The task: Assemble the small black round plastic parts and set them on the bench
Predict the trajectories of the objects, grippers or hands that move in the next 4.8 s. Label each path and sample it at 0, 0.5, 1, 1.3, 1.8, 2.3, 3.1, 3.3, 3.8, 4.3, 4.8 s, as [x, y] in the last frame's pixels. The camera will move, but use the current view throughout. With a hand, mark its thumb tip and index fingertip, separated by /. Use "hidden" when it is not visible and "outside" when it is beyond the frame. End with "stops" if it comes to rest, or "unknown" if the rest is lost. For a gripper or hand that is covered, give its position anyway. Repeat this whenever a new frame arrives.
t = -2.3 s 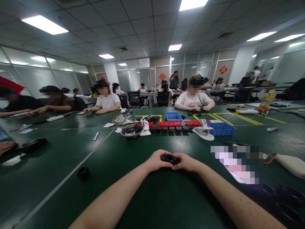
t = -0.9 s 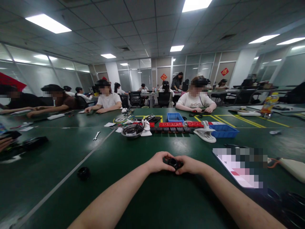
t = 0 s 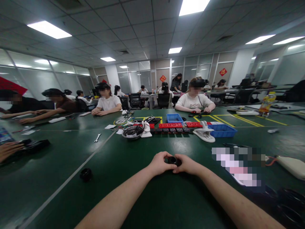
right hand: [174, 172]/[174, 164] [168, 166]/[174, 162] [175, 171]/[171, 164] [175, 171]/[172, 164] [175, 171]/[172, 163] [172, 170]/[175, 163] [173, 169]/[168, 155] [174, 169]/[168, 155] [174, 169]/[169, 161] [173, 169]/[172, 161] [170, 166]/[174, 161]

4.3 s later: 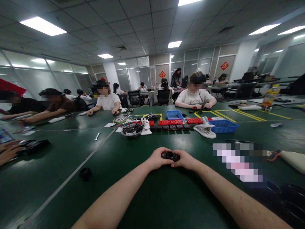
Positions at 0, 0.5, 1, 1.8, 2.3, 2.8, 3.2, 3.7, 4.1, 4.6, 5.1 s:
right hand: [173, 166]/[172, 159] [170, 163]/[174, 159] [173, 171]/[167, 154] [172, 168]/[169, 162] [174, 168]/[169, 162] [169, 164]/[172, 159] [167, 166]/[168, 156] [173, 170]/[167, 162] [173, 170]/[168, 162] [172, 171]/[171, 161] [169, 163]/[171, 158]

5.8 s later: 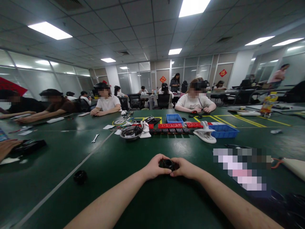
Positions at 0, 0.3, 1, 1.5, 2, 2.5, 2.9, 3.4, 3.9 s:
black plastic ring nut: [175, 166] [175, 166] [175, 165] [170, 162] [175, 167] [176, 167] [175, 167] [174, 165] [171, 163]
left hand: [171, 173]/[169, 161] [171, 172]/[170, 159] [172, 171]/[169, 160] [170, 166]/[166, 157] [170, 173]/[170, 161] [173, 175]/[172, 159] [173, 174]/[171, 160] [173, 173]/[169, 160] [171, 168]/[167, 159]
right hand: [171, 176]/[168, 168] [171, 175]/[166, 166] [170, 175]/[170, 166] [168, 167]/[170, 161] [172, 176]/[166, 165] [172, 175]/[166, 166] [172, 176]/[166, 167] [170, 176]/[170, 166] [167, 169]/[171, 165]

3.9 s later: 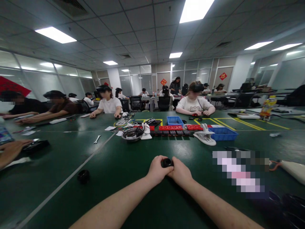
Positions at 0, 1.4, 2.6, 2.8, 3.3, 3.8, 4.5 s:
black plastic ring nut: [172, 164] [176, 168] [176, 169] [176, 168] [176, 168] [176, 167] [173, 167]
left hand: [172, 169]/[168, 160] [174, 176]/[171, 165] [172, 174]/[170, 163] [172, 176]/[171, 164] [172, 176]/[171, 164] [174, 175]/[170, 163] [172, 170]/[168, 160]
right hand: [167, 170]/[171, 166] [174, 179]/[168, 170] [172, 178]/[166, 164] [173, 178]/[166, 168] [173, 177]/[167, 169] [172, 177]/[170, 168] [167, 176]/[168, 164]

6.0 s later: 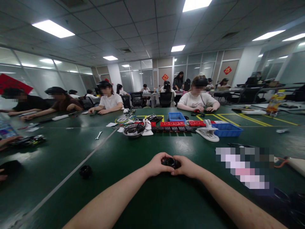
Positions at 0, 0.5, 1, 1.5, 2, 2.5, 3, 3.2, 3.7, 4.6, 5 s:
left hand: [174, 172]/[172, 160] [174, 166]/[169, 156] [174, 173]/[172, 161] [174, 174]/[173, 162] [174, 175]/[173, 162] [174, 167]/[169, 158] [172, 171]/[171, 159] [173, 174]/[172, 162] [173, 174]/[173, 161] [175, 168]/[170, 158] [173, 165]/[168, 157]
right hand: [173, 174]/[171, 165] [168, 166]/[173, 163] [172, 177]/[168, 165] [175, 177]/[168, 166] [175, 177]/[168, 166] [170, 167]/[173, 163] [173, 175]/[169, 161] [175, 178]/[169, 166] [174, 177]/[169, 167] [169, 171]/[174, 164] [167, 168]/[174, 164]

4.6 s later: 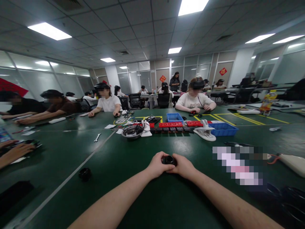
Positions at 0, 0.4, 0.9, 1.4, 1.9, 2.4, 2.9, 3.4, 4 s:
black round plastic threaded fitting: [168, 160] [166, 158] [166, 161] [166, 164] [166, 164] [166, 163] [162, 158] stops
black plastic ring nut: [174, 162] [172, 162] [175, 162] [175, 160] [175, 159] [177, 148] [175, 158] stops
left hand: [174, 168]/[169, 158] [172, 164]/[167, 157] [170, 169]/[170, 159] [171, 178]/[171, 158] [172, 175]/[168, 162] [171, 171]/[167, 161] [167, 164]/[164, 156] stops
right hand: [167, 171]/[172, 163] [166, 167]/[172, 164] [172, 170]/[178, 166] [173, 169]/[175, 163] [170, 169]/[170, 158] [174, 153]/[175, 145] [174, 164]/[173, 152] [174, 154]/[176, 146] [177, 152]/[176, 147]

